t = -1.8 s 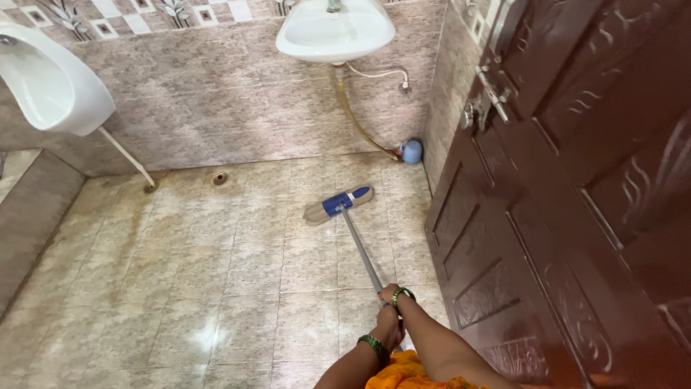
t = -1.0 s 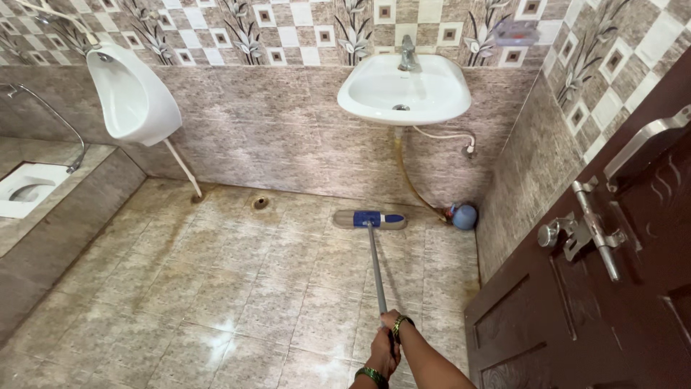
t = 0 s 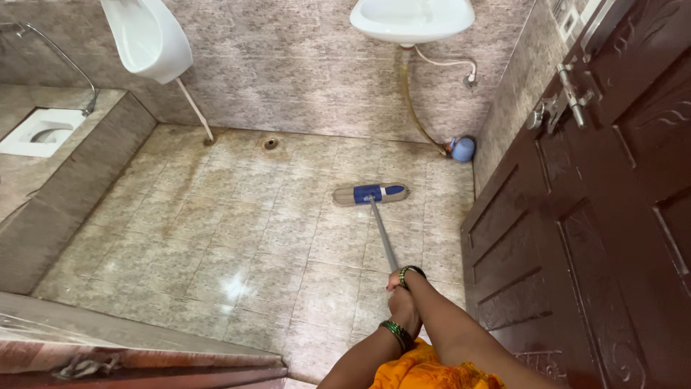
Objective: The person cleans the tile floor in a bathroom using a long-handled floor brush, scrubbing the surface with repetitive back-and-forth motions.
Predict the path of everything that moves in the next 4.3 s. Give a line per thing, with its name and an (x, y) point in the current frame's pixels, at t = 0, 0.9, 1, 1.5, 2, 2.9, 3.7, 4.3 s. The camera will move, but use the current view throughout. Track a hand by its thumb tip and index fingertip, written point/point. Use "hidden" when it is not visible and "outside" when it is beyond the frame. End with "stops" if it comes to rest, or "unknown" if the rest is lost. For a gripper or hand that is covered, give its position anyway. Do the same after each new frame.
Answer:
long-handled blue floor brush: (371, 199) (349, 130) (349, 129) (345, 150) (328, 197) (313, 132) (312, 178) (301, 194)
left hand: (400, 288)/(413, 296) (374, 206)/(383, 211) (373, 204)/(382, 209) (363, 234)/(370, 240) (350, 285)/(363, 292) (347, 202)/(356, 206) (342, 260)/(355, 264) (349, 276)/(361, 280)
right hand: (382, 292)/(390, 295) (363, 221)/(368, 223) (361, 220)/(366, 222) (352, 249)/(356, 252) (340, 292)/(346, 291) (337, 216)/(343, 212) (337, 271)/(339, 274) (346, 284)/(350, 285)

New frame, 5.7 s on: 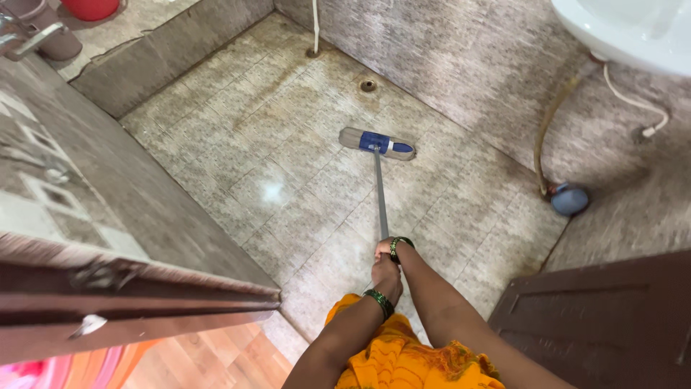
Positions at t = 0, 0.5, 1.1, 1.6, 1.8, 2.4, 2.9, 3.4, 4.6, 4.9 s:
long-handled blue floor brush: (376, 149) (357, 189) (360, 136) (355, 80) (352, 82) (337, 149) (324, 166) (315, 111) (302, 169) (295, 194)
left hand: (383, 252)/(395, 261) (373, 289)/(385, 298) (371, 236)/(381, 245) (365, 165)/(370, 171) (361, 174)/(366, 181) (347, 246)/(356, 255) (344, 264)/(357, 274) (340, 206)/(350, 210) (333, 267)/(347, 273) (357, 282)/(360, 293)
right hand: (374, 258)/(377, 260) (360, 296)/(365, 301) (361, 245)/(366, 248) (353, 177)/(356, 181) (351, 187)/(356, 190) (335, 256)/(342, 256) (338, 274)/(344, 272) (333, 217)/(339, 218) (328, 277)/(335, 278) (329, 291)/(338, 292)

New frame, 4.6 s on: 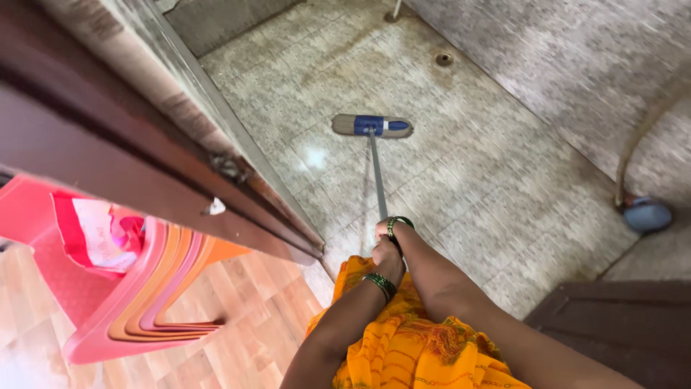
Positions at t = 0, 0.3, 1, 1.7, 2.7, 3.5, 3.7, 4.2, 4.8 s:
long-handled blue floor brush: (371, 132) (360, 155) (360, 90) (354, 68) (330, 144) (333, 72) (338, 70) (334, 116) (342, 162)
left hand: (383, 233)/(394, 242) (404, 252)/(404, 263) (391, 179)/(404, 187) (372, 158)/(381, 164) (382, 252)/(398, 256) (371, 159)/(385, 164) (373, 167)/(386, 172) (375, 220)/(390, 226) (382, 273)/(398, 282)
right hand: (375, 242)/(382, 244) (374, 255)/(383, 258) (375, 190)/(384, 193) (361, 167)/(368, 169) (370, 255)/(378, 257) (363, 174)/(369, 176) (362, 177)/(369, 179) (366, 226)/(373, 229) (370, 272)/(379, 271)

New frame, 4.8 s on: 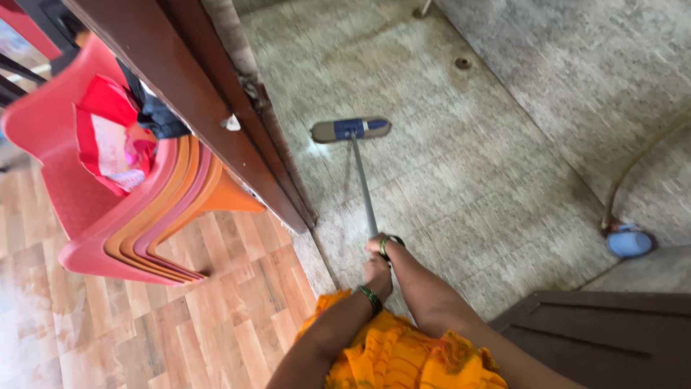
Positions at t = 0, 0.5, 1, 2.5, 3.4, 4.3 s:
long-handled blue floor brush: (353, 135) (353, 149) (361, 163) (373, 104) (375, 157) (422, 59)
left hand: (372, 248)/(385, 260) (378, 260)/(388, 270) (371, 272)/(377, 281) (384, 214)/(388, 223) (381, 255)/(387, 265) (413, 133)/(422, 146)
right hand: (360, 247)/(369, 248) (362, 260)/(370, 260) (354, 269)/(360, 272) (367, 213)/(371, 216) (361, 251)/(365, 258) (395, 140)/(398, 147)

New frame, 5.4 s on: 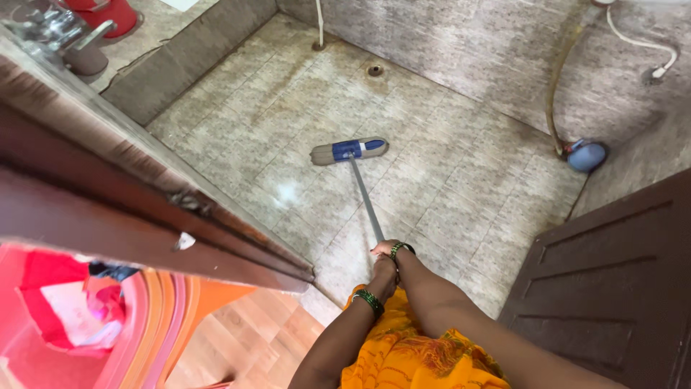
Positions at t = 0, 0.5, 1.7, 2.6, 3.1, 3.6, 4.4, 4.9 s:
long-handled blue floor brush: (351, 156) (353, 162) (357, 69) (375, 151) (374, 130) (372, 79) (380, 123) (380, 150)
left hand: (383, 251)/(394, 257) (378, 258)/(388, 266) (377, 167)/(389, 176) (384, 252)/(395, 263) (377, 235)/(388, 246) (378, 169)/(388, 180) (384, 220)/(395, 233) (388, 249)/(399, 263)
right hand: (364, 248)/(372, 255) (362, 253)/(378, 236) (364, 165)/(370, 167) (366, 250)/(373, 254) (364, 230)/(369, 236) (367, 168)/(371, 173) (372, 219)/(376, 225) (372, 249)/(378, 255)

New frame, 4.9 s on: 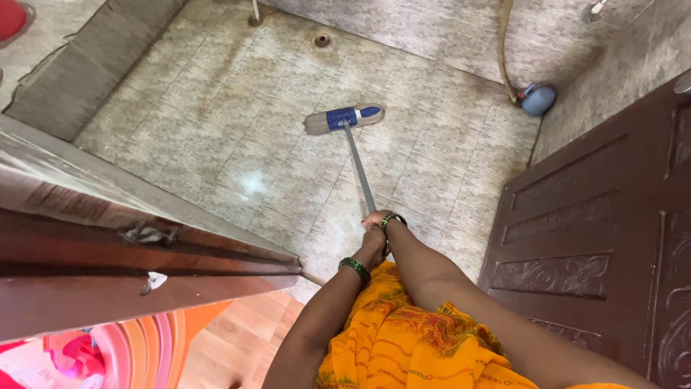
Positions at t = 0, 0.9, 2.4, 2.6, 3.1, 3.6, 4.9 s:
long-handled blue floor brush: (345, 124) (346, 48) (366, 115) (372, 101) (382, 45) (378, 50) (397, 78)
left hand: (372, 222)/(386, 234) (372, 130)/(384, 138) (387, 214)/(399, 223) (392, 200)/(404, 209) (400, 141)/(413, 152) (391, 146)/(407, 159) (410, 181)/(425, 192)
right hand: (357, 226)/(363, 230) (355, 140)/(364, 146) (368, 213)/(374, 216) (372, 201)/(378, 205) (380, 151)/(385, 157) (374, 156)/(380, 164) (390, 181)/(396, 188)

